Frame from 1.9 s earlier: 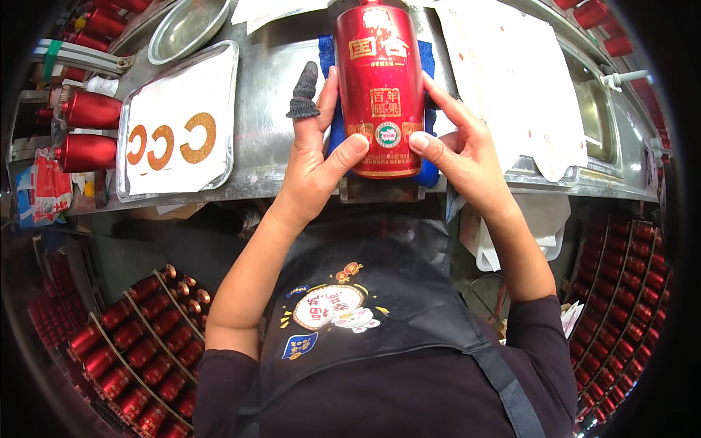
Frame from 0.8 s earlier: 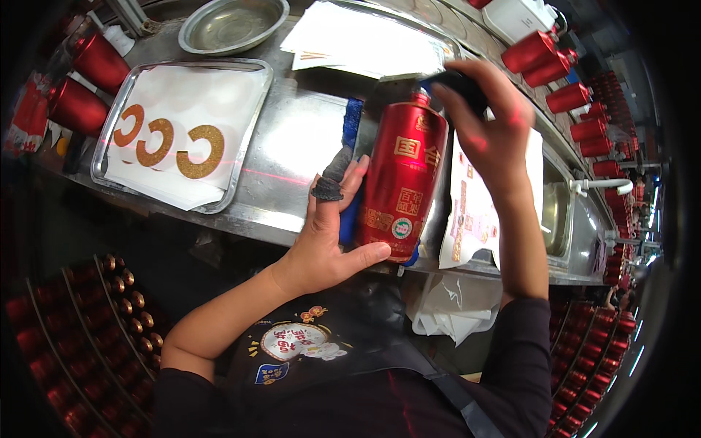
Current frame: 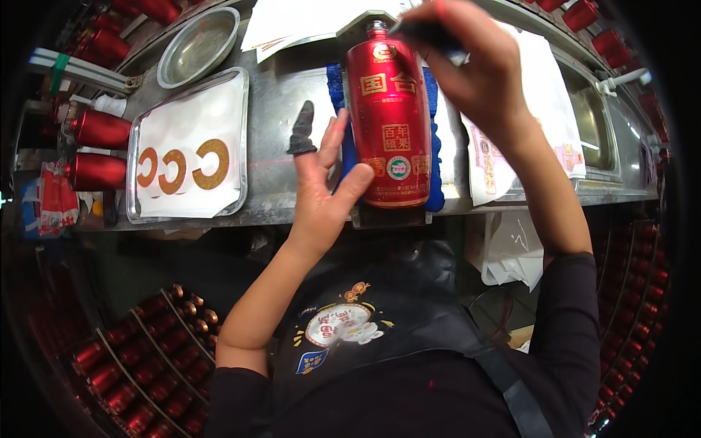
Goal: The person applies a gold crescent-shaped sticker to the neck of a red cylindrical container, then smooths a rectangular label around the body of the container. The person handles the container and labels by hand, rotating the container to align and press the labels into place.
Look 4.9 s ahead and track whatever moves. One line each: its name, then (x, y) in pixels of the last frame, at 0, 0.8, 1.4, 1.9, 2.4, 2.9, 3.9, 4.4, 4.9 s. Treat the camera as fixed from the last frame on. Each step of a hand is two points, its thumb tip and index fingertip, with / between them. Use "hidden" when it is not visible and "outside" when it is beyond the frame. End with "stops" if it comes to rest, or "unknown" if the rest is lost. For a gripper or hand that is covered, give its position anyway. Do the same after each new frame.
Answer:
red bottle with gold labels: (388, 120) (389, 119) (388, 122) (380, 120) (387, 119) (390, 119) (394, 114) (393, 104) (389, 112)
blue squeegee: (425, 35) (396, 235) (434, 167) (423, 174) (441, 164) (431, 40) (455, 164) (392, 190) (421, 171)
left hand: (368, 170)/(324, 116) (336, 183)/(299, 127) (416, 207)/(370, 108) (403, 207)/(363, 129) (405, 202)/(349, 118) (400, 199)/(348, 116) (411, 204)/(399, 162) (404, 188)/(371, 132) (409, 187)/(396, 119)
right hand: (418, 52)/(412, 32) (415, 230)/(403, 225) (418, 172)/(437, 147) (420, 171)/(438, 162) (430, 166)/(443, 149) (412, 41)/(425, 28) (442, 166)/(461, 150) (403, 199)/(384, 194) (422, 181)/(422, 170)

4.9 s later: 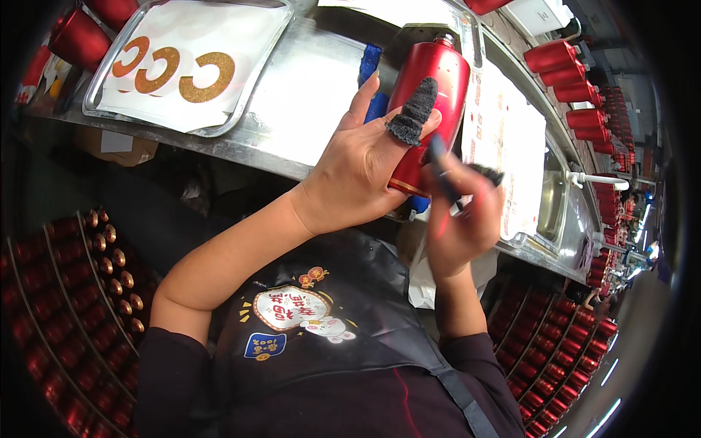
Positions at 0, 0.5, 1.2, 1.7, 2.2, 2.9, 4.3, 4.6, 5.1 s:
red bottle with gold labels: (432, 109) (427, 114) (424, 118) (416, 115) (412, 110) (417, 115) (420, 116) (415, 113) (411, 116)
blue squeegee: (441, 170) (423, 201) (452, 215) (441, 222) (440, 219) (420, 194) (466, 73) (425, 162) (438, 192)
left hand: (413, 181)/(443, 118) (407, 175)/(432, 97) (379, 203)/(398, 132) (382, 188)/(404, 127) (356, 198)/(381, 176) (376, 183)/(408, 134) (400, 187)/(417, 97) (391, 189)/(383, 94) (380, 194)/(380, 104)
right hand: (433, 180)/(449, 169) (421, 199)/(425, 187) (455, 209)/(468, 197) (445, 216)/(455, 210) (446, 211)/(456, 205) (419, 214)/(434, 202) (452, 110)/(462, 101) (427, 177)/(434, 172) (440, 181)/(449, 184)

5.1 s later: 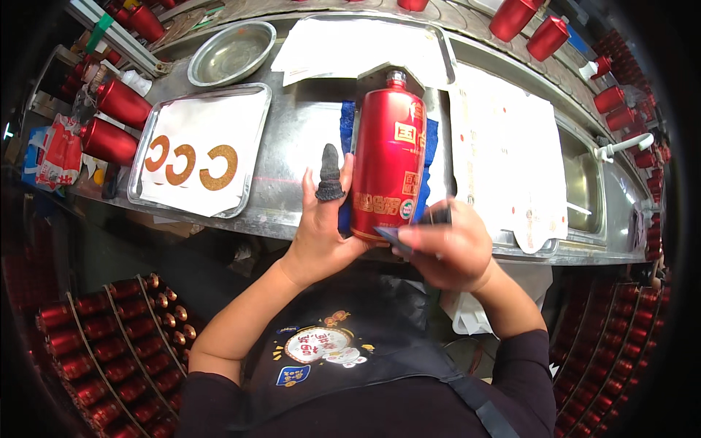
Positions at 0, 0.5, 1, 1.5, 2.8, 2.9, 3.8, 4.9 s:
red bottle with gold labels: (389, 162) (387, 161) (383, 160) (387, 157) (173, 280) (141, 336) (218, 361) hidden
blue squeegee: (396, 238) (437, 127) (438, 214) (449, 198) (208, 226) (193, 228) hidden (412, 175)
left hand: (379, 239)/(355, 162) (378, 233)/(357, 159) (377, 237)/(352, 155) (380, 230)/(365, 157) (116, 247)/(117, 239) (120, 332)/(118, 331) (218, 361)/(219, 364) (140, 175)/(134, 184)
right hand: (404, 225)/(399, 230) (429, 123)/(442, 112) (440, 201)/(447, 204) (442, 196)/(448, 199) (276, 266)/(198, 221) (246, 255)/(177, 227) (235, 240)/(209, 202) (403, 193)/(401, 142)

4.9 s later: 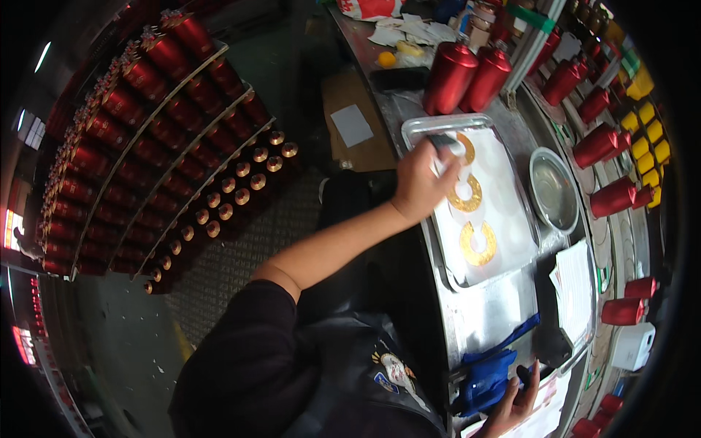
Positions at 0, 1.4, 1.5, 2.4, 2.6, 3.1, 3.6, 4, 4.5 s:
blue squeegee: (524, 378) (492, 399) (490, 404) (603, 302) (607, 304) (616, 311) (623, 316) (595, 357) (560, 383)
plain red bottle: (448, 79) (492, 126) (479, 108) (436, 76) stops
plain red bottle: hidden (594, 103) (594, 103) (594, 103) (594, 103) (616, 172) (580, 121) (523, 112) (523, 107)
plain red bottle: hidden (632, 189) (632, 189) (632, 189) (632, 189) (641, 253) (641, 283) (630, 325) (583, 360)
left hand: (462, 165)/(445, 154) (481, 62)/(486, 65) (474, 51)/(460, 47) (545, 115)/(540, 73) (607, 120)/(595, 90) (622, 140)/(610, 128) (569, 51)/(565, 51) (542, 80)/(525, 73) (589, 240)/(580, 231)
right hand: (514, 379)/(538, 362) (488, 391)/(512, 380) (488, 396)/(511, 387) (619, 269)/(640, 271) (637, 215)/(653, 231) (635, 241)/(643, 254) (645, 282)/(643, 280) (632, 335)/(618, 322) (600, 364)/(592, 337)

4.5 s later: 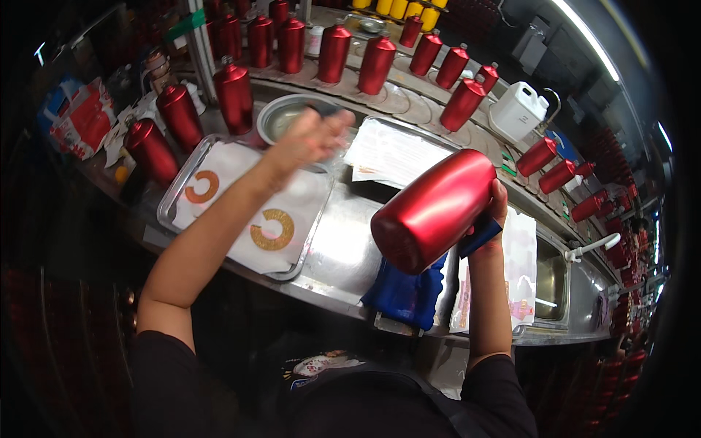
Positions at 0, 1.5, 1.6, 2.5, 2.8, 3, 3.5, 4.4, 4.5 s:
blue squeegee: (481, 234) (410, 174) (403, 171) (396, 165) (452, 166) (498, 181) (595, 262) (509, 383) (499, 384)
plain red bottle: (434, 211) (373, 238) stops
translucent white cover sheet: (394, 153) (376, 154) (375, 153) (377, 141) (414, 150) (452, 146) (577, 209) (524, 376) (515, 377)
left hand: (334, 124)/(338, 126) (346, 163)/(333, 153) (347, 162)/(333, 152) (350, 161)/(335, 149) (349, 160)/(332, 151) (338, 160)/(321, 156) (288, 169)/(280, 165) (223, 149)/(236, 150) (235, 147)/(248, 150)
right hand: (501, 174)/(463, 170) (384, 145)/(386, 145) (373, 144)/(378, 145) (374, 148)/(378, 152) (433, 143)/(432, 148) (490, 148)/(487, 151) (617, 242)/(613, 241) (532, 385)/(528, 385) (519, 386)/(514, 387)

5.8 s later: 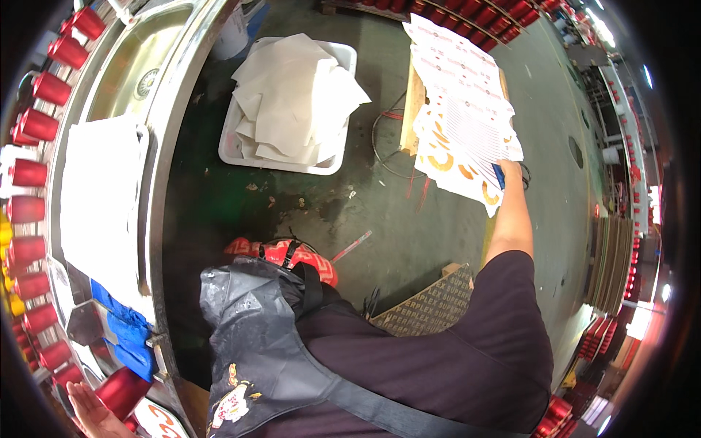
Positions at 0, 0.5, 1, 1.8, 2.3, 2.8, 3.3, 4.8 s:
blue squeegee: (498, 175) (500, 168) (465, 148) (471, 144) (521, 115) (448, 119) (222, 172) (207, 29)
gold-striped decal sheet: (478, 137) (475, 131) (472, 126) (474, 119) (521, 87) (250, 168) (126, 200) (177, 48)
left hand: (69, 393)/(66, 379) (79, 412)/(72, 390) (82, 408)/(77, 387) (94, 414)/(91, 394) (92, 388)/(89, 370) (85, 212)/(137, 169) (85, 294)/(70, 272) outside
right hand: (497, 161)/(504, 166) (487, 157)/(495, 163) (451, 136)/(456, 123) (468, 118)/(467, 116) (541, 99)/(545, 96) (345, 77)/(333, 83) (160, 109)/(139, 159) (197, 22)/(195, 16)

